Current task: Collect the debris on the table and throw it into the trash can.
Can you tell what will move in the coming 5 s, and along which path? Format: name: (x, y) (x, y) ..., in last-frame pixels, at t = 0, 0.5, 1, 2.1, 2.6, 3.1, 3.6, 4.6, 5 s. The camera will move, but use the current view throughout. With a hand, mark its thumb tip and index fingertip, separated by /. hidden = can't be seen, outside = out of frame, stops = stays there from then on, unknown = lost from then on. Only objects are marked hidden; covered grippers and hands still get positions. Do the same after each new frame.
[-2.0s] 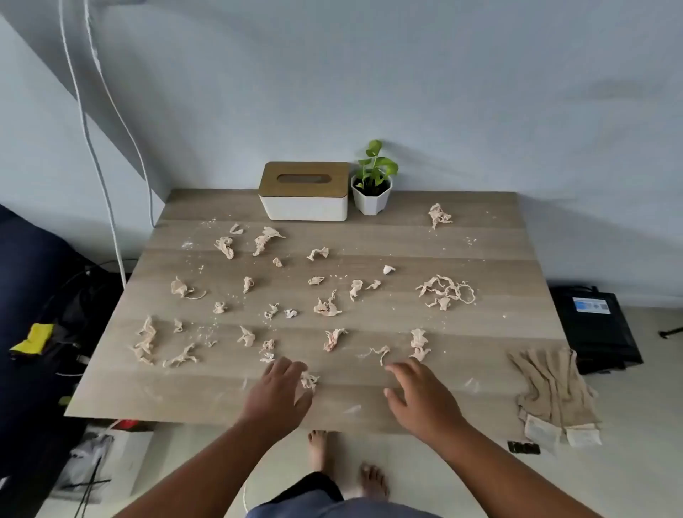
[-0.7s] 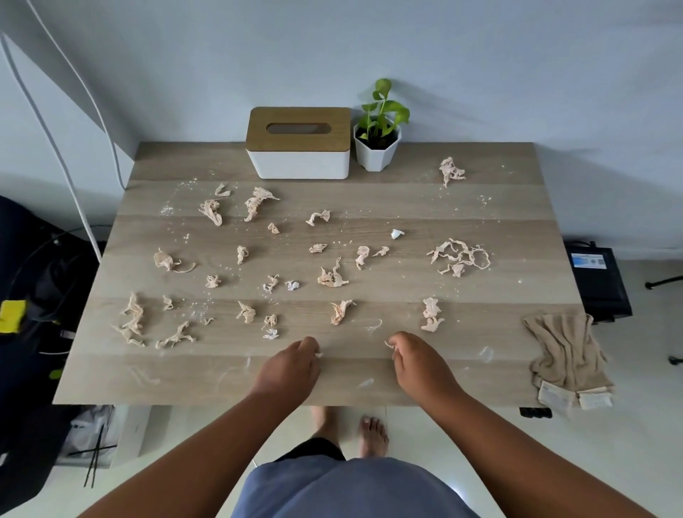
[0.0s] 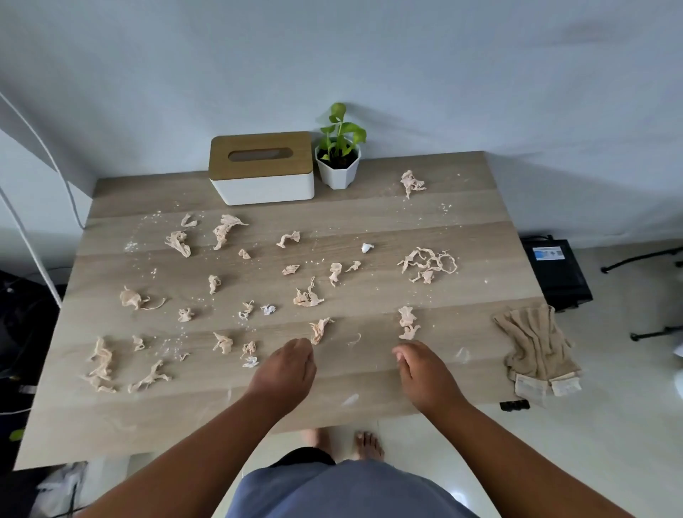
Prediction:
tangle of beige strands: (428, 264) (428, 264) (428, 264) (428, 264) (428, 264) (428, 264) (428, 264) (428, 264) (404, 269)
left hand: (307, 359)/(305, 363) (311, 333)/(315, 332) (323, 332)/(315, 315) (311, 333)/(314, 330) (322, 324)/(315, 329) (324, 303)/(328, 304) (346, 281)/(333, 261) (337, 265)/(341, 257) (361, 269)/(350, 264)
right hand: (404, 356)/(395, 352) (415, 345)/(406, 346) (399, 339)/(406, 333) (419, 324)/(418, 318) (433, 341)/(420, 324) (437, 332)/(428, 317) (420, 304)/(426, 303) (410, 277)/(434, 251) (412, 270)/(422, 266)

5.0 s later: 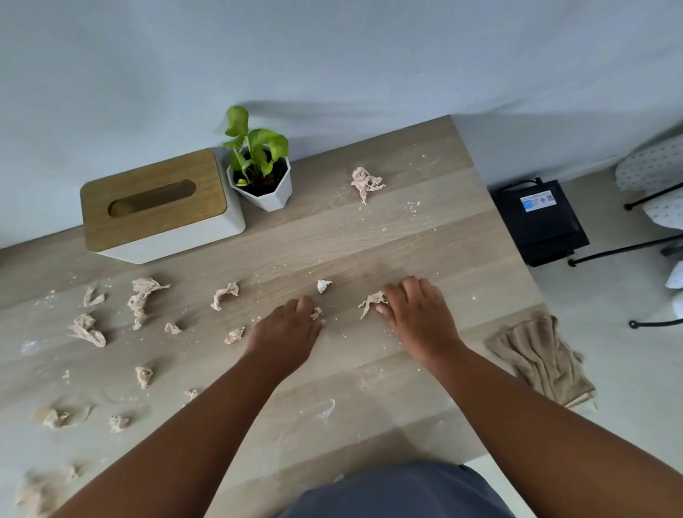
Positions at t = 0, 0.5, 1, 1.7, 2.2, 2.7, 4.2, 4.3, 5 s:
stringy beige clump: (366, 183) (366, 183) (366, 183) (366, 183) (366, 183) (364, 183) (379, 265) (385, 270) hidden
left hand: (320, 320)/(307, 312) (307, 329)/(303, 317) (305, 350)/(295, 359) (316, 325)/(301, 339) (322, 300)/(310, 288) (327, 288)/(315, 293) (315, 316)/(313, 316) (313, 323)/(313, 323) (274, 364)/(284, 363)
right hand: (384, 303)/(396, 294) (390, 309)/(397, 309) (374, 318)/(388, 325) (380, 329)/(417, 344) (384, 258)/(394, 263) (370, 186)/(382, 186) (385, 263)/(392, 267) (393, 271)/(396, 273) (398, 318)/(389, 324)

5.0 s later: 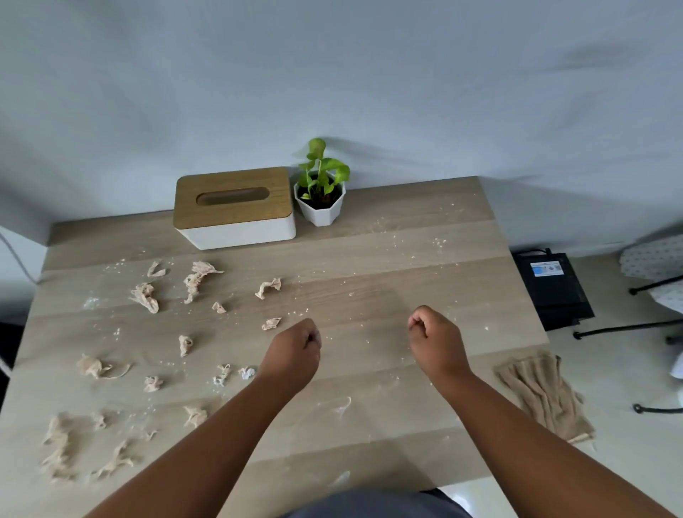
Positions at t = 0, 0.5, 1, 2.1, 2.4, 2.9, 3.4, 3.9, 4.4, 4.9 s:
beige clump with a tail: (286, 354) (286, 354) (281, 358) hidden hidden (336, 400) (399, 403) hidden hidden hidden
left hand: (308, 349)/(317, 348) (267, 379)/(253, 389) (255, 332)/(246, 324) (268, 317)/(264, 308) (268, 323)/(258, 323) (285, 352)/(265, 367) (328, 358)/(309, 391) (433, 407)/(419, 433) (548, 504)/outside outside
right hand: (419, 330)/(412, 332) (340, 357)/(353, 367) (282, 367)/(294, 350) (283, 369)/(300, 361) (319, 381)/(323, 380) (342, 395)/(340, 395) (387, 390)/(393, 403) (512, 453)/(503, 469) outside outside

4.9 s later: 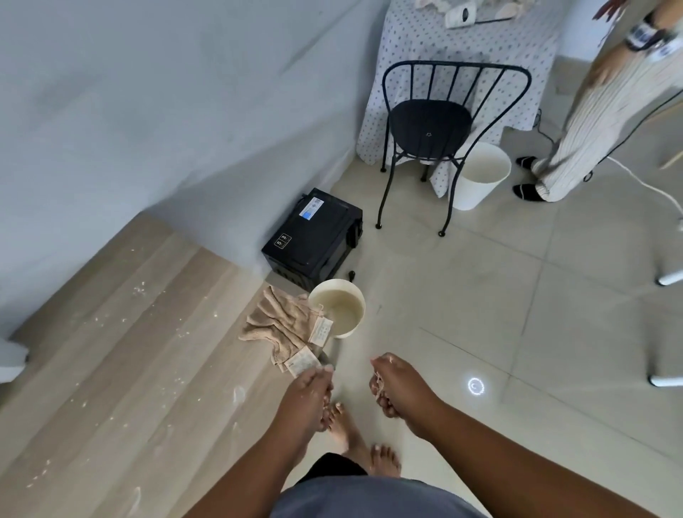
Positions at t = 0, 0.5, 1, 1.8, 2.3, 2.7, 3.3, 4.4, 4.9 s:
left hand: (331, 371)/(330, 392) (351, 335)/(348, 351) (361, 289)/(361, 303) (361, 292)/(370, 303) (347, 286)/(353, 283) (346, 300)/(345, 300) (337, 306)/(337, 305) (339, 314)/(336, 313) (353, 307)/(351, 306)
right hand: (373, 358)/(376, 376) (376, 319)/(379, 335) (374, 281)/(378, 294) (383, 282)/(384, 282) (374, 286)/(373, 282) (366, 293)/(364, 293) (352, 293)/(350, 294) (353, 295)/(351, 295) (368, 290)/(365, 290)

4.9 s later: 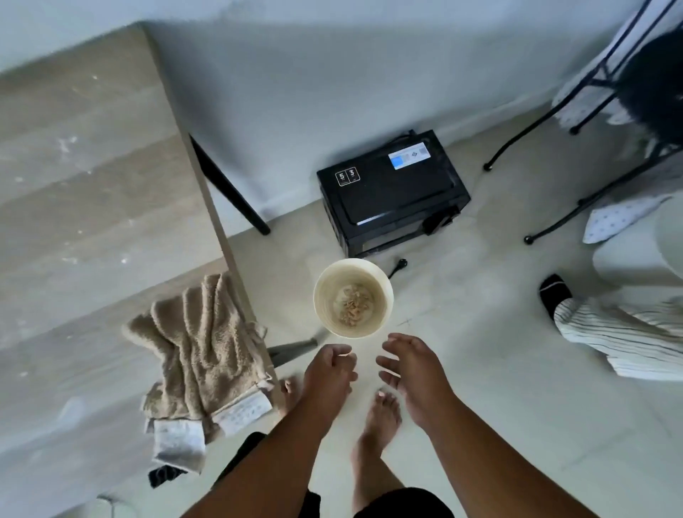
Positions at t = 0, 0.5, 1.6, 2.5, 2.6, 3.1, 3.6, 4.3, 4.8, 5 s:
left hand: (351, 354)/(351, 349) (357, 441)/(351, 428) outside outside outside outside outside outside outside outside
right hand: (390, 345)/(387, 339) (400, 403)/(388, 396) outside outside outside outside outside outside outside outside

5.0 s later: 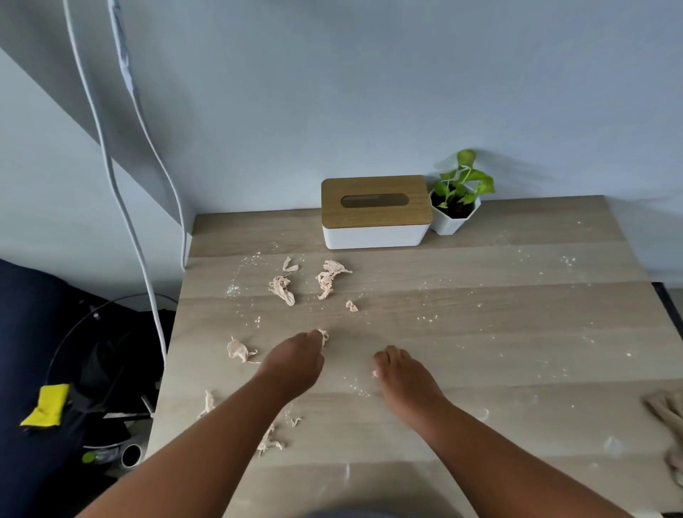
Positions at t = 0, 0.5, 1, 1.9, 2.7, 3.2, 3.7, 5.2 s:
left hand: (315, 352)/(316, 346) (313, 333)/(306, 340) (326, 337)/(313, 322) (270, 290)/(266, 290) (285, 292)/(274, 292) (278, 281)/(278, 280) (295, 268)/(281, 262) (293, 386)/(287, 399)
right hand: (386, 382)/(382, 368) (381, 358)/(381, 357) (372, 325)/(372, 328) (355, 307)/(354, 305) (337, 311)/(348, 306) (364, 302)/(352, 294) (308, 296)/(340, 264) (363, 363)/(372, 371)

